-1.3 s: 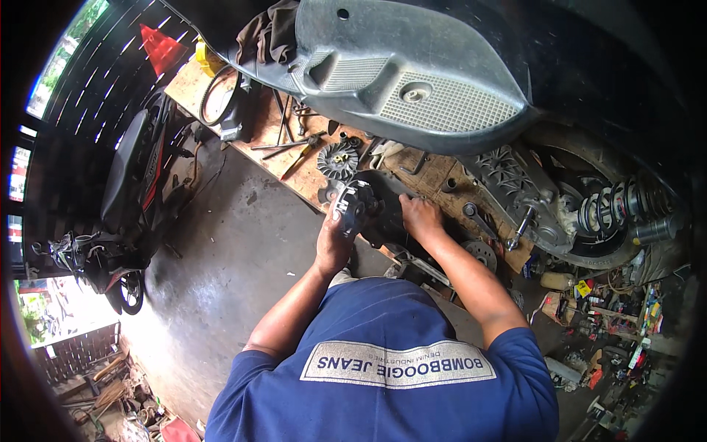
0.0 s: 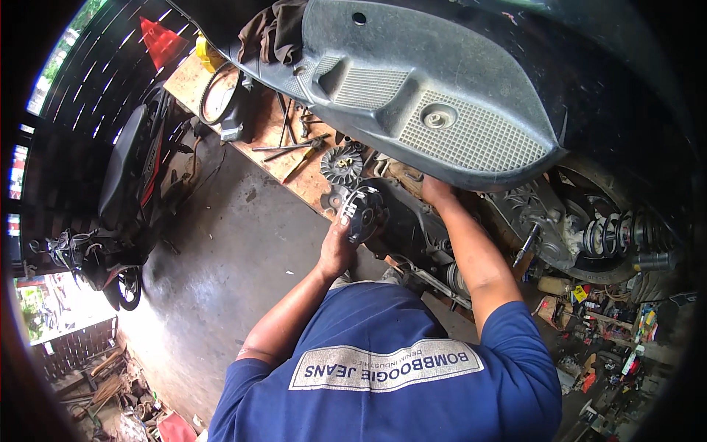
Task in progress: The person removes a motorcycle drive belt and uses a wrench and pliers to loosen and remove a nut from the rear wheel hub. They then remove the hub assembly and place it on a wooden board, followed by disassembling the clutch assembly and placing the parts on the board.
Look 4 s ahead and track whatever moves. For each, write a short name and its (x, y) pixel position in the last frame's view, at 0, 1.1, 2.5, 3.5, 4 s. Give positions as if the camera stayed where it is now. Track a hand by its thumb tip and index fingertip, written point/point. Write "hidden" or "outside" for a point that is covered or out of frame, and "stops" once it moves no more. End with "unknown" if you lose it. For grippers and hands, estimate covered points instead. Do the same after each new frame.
round metal variator pulley: (361, 213) (366, 210) (315, 258) (236, 198) (307, 203)
paintbrush with yellow and red handle: (304, 159) (304, 159) (304, 159) (313, 165) (392, 215)
left hand: (344, 217)/(363, 197) (347, 209)/(371, 199) (300, 260)/(321, 236) (207, 188)/(257, 176) (279, 184)/(331, 185)
right hand: (422, 170)/(424, 151) (417, 218)/(420, 223) (381, 240)/(383, 226) (311, 168)/(307, 158) (393, 209)/(394, 206)

